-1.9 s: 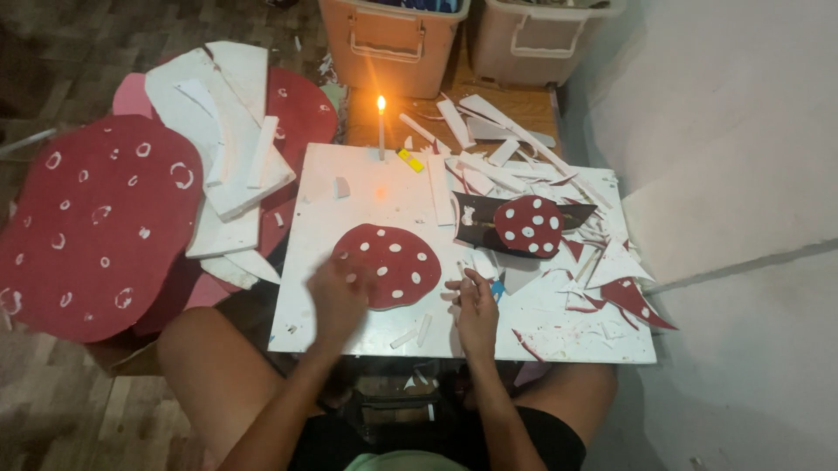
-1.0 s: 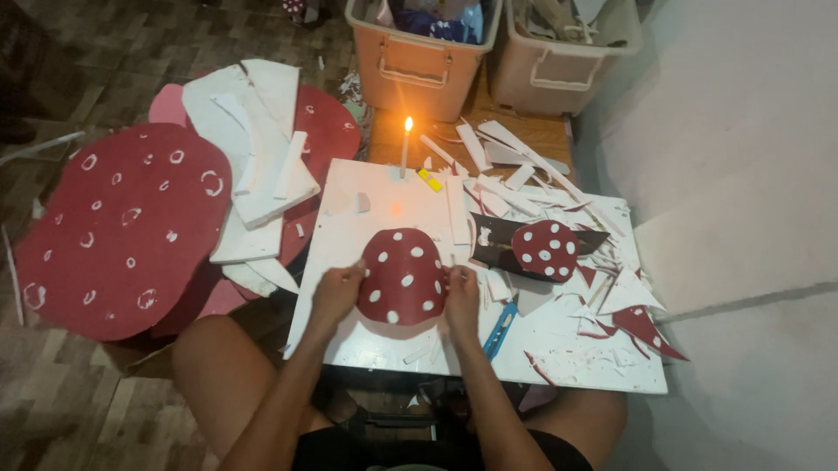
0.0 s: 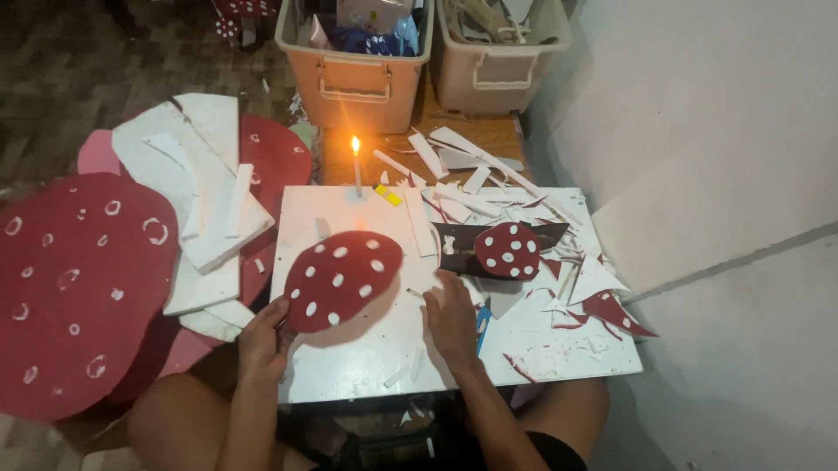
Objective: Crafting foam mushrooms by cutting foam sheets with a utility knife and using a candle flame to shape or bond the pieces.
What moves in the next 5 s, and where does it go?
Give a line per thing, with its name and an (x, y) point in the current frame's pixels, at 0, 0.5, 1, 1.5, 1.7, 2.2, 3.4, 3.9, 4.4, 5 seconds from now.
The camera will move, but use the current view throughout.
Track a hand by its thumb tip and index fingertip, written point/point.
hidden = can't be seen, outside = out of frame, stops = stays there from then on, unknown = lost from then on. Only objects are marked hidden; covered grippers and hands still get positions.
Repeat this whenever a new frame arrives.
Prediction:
red foam mushroom cap with white dots: (342, 280) (365, 256) (358, 272) (353, 305) (352, 306) (356, 297) (352, 287) (347, 279) (340, 281) (350, 283)
left hand: (281, 303)/(279, 300) (251, 301)/(230, 234) (309, 234)/(314, 221) (302, 215)/(306, 212) (319, 211)/(324, 212) (255, 203)/(268, 232) (299, 307)/(291, 303) (306, 307)/(289, 295) (292, 312)/(275, 300) (306, 318)/(292, 310)
right hand: (428, 289)/(434, 275) (442, 252)/(435, 234) (428, 264)/(416, 255) (435, 289)/(421, 280) (435, 291)/(421, 282) (433, 288)/(422, 277) (408, 286)/(419, 273) (403, 293)/(410, 283) (402, 289)/(406, 279) (406, 289)/(417, 279)

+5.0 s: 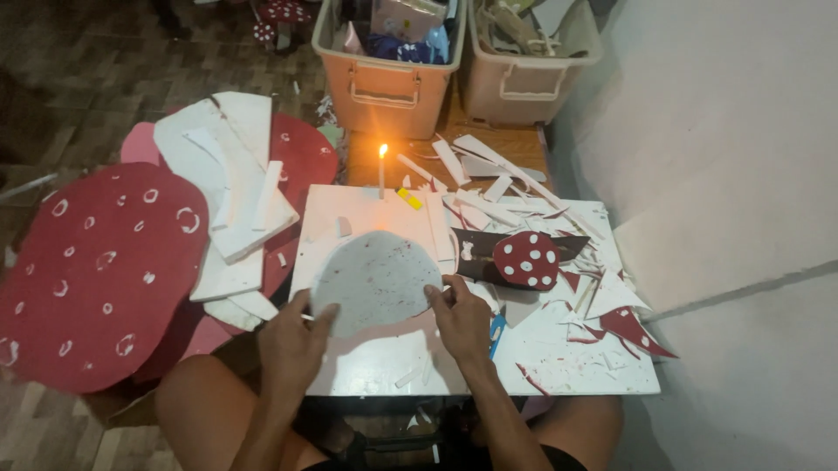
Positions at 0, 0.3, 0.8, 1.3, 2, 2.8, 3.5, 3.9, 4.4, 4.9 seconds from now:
red foam mushroom cap with white dots: (376, 281) (389, 276) (389, 282) (386, 294) (379, 300) (381, 292) (366, 314) (369, 316) (377, 293) (366, 295)
left hand: (332, 312)/(319, 303) (343, 308)/(328, 291) (291, 285)/(315, 266) (324, 293)/(331, 275) (311, 269)/(313, 269) (258, 318)/(292, 311) (311, 328)/(327, 323) (304, 320)/(320, 313) (320, 295)/(338, 293) (295, 303)/(302, 298)
right hand: (430, 291)/(440, 283) (436, 282)/(443, 280) (455, 288)/(459, 278) (459, 281)/(447, 292) (455, 283)/(446, 290) (452, 299)/(436, 296) (426, 316)/(408, 315) (439, 307)/(423, 306) (437, 303)/(425, 302) (460, 296)/(447, 296)

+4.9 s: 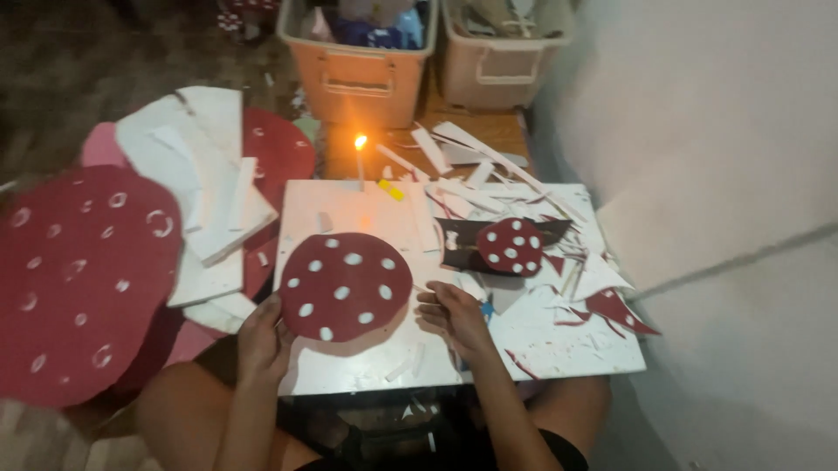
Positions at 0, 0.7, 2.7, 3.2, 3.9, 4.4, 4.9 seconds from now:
red foam mushroom cap with white dots: (346, 287) (360, 285) (351, 273) (351, 273) (351, 273) (367, 274) (378, 303)
curved white foam stem: (471, 154) (471, 154) (444, 109) (420, 164) (394, 279) (282, 245) (396, 151)
left hand: (272, 299)/(279, 294) (298, 298)/(301, 289) (322, 330)/(303, 314) (324, 285)/(335, 280) (384, 304)/(355, 278) (314, 269)/(308, 263) (403, 194)/(395, 184)
right hand: (439, 282)/(427, 283) (462, 324)/(462, 319) (453, 129)/(458, 129) (474, 226)/(479, 201) (400, 323)/(406, 312) (397, 289)/(428, 285) (430, 309)/(427, 308)

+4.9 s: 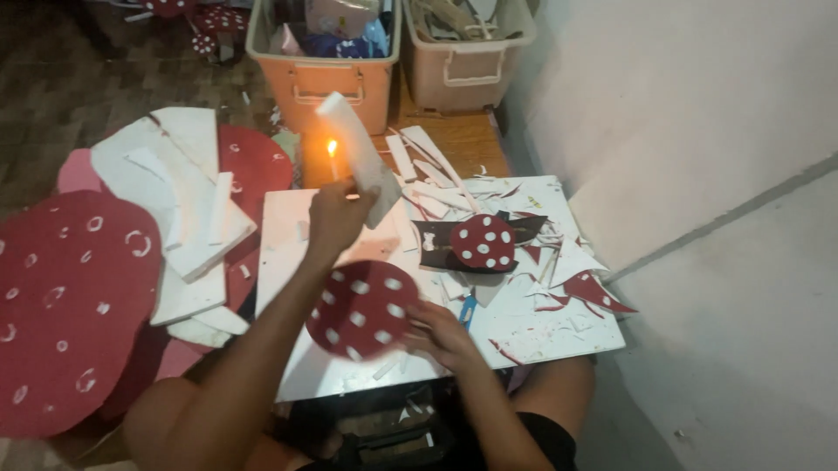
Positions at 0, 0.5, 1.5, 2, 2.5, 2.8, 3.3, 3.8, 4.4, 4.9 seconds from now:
red foam mushroom cap with white dots: (363, 309) (517, 335) (462, 322) (497, 327) (475, 320) (468, 328) (463, 310) (475, 311) (488, 316) (487, 319)
curved white foam stem: (359, 157) (408, 243) (216, 324) (289, 276) (259, 262) (291, 254) (289, 258) (129, 303) (218, 266) (273, 244)
small foam mushroom on black base: (481, 242) (470, 243) (294, 303) (351, 264) (340, 269) stops
left hand: (373, 198)/(365, 190) (409, 255)/(410, 259) (236, 339)/(243, 341) (300, 287)/(301, 291) (280, 280)/(275, 279) (306, 281)/(296, 273) (305, 287)/(297, 282) (212, 328)/(171, 284) (201, 274)/(216, 261) (287, 279)/(285, 266)
right hand: (410, 308)/(407, 308) (573, 321)/(558, 315) (505, 298)/(491, 298) (542, 308)/(527, 303) (514, 302)/(501, 301) (509, 308)/(496, 308) (510, 303)/(494, 300) (516, 305)/(499, 301) (528, 309)/(514, 302) (530, 313)/(516, 306)

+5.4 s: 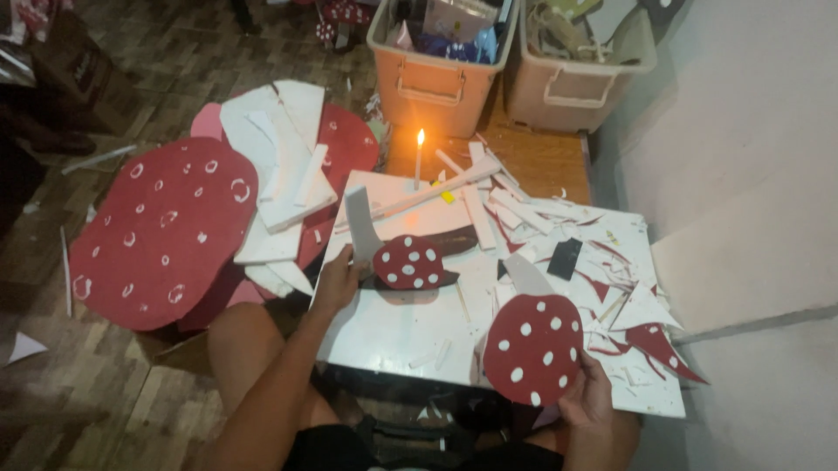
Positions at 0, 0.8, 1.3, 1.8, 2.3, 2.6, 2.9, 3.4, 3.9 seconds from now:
red foam mushroom cap with white dots: (533, 349) (527, 297) (524, 340) (424, 284) (433, 294) (433, 173) (351, 193) (333, 181) (354, 158)
curved white foam stem: (363, 228) (350, 243) (366, 244) (365, 242) (361, 231) (357, 230) (366, 252) (349, 248) (329, 242)
left hand: (359, 266)/(359, 255) (356, 247)/(362, 233) (370, 249)/(369, 249) (363, 242)/(368, 221) (364, 262)/(360, 257) (365, 263)/(359, 259) (370, 264)/(361, 270) (340, 265)/(330, 272) (332, 250)/(312, 256)
right hand: (585, 353)/(567, 340) (581, 326)/(571, 313) (574, 297)/(568, 282) (381, 233)/(348, 196) (400, 230)/(383, 191) (500, 161)/(505, 149) (419, 176)/(423, 171) (416, 171)/(407, 173) (428, 165)/(417, 166)

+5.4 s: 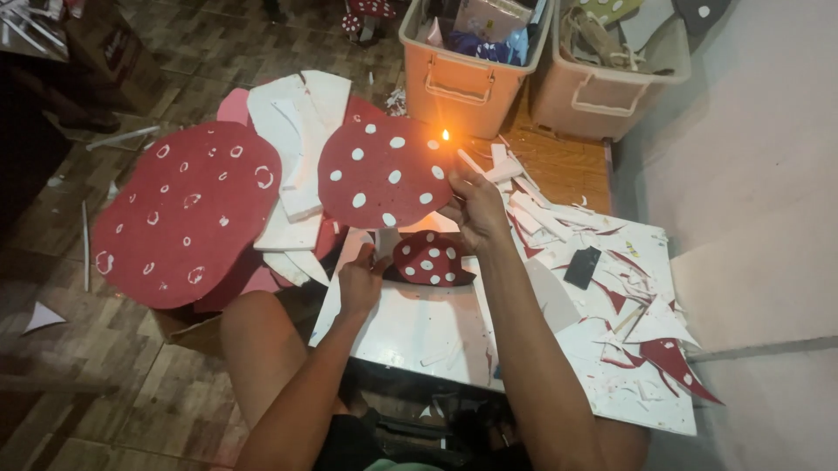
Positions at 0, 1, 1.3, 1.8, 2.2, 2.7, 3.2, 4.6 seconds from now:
red foam mushroom cap with white dots: (386, 173) (377, 194) (381, 186) (375, 193) (380, 194) (397, 157) (388, 185) (365, 200)
curved white foam stem: (385, 245) (382, 247) (381, 248) (385, 254) (388, 254) (395, 228) (389, 241) (387, 250)
right hand: (457, 172)/(456, 170) (440, 195)/(448, 189) (442, 195)/(448, 192) (435, 192)/(442, 188) (438, 192)/(446, 188) (463, 167)/(463, 170) (448, 182)/(451, 185) (424, 190)/(431, 187)

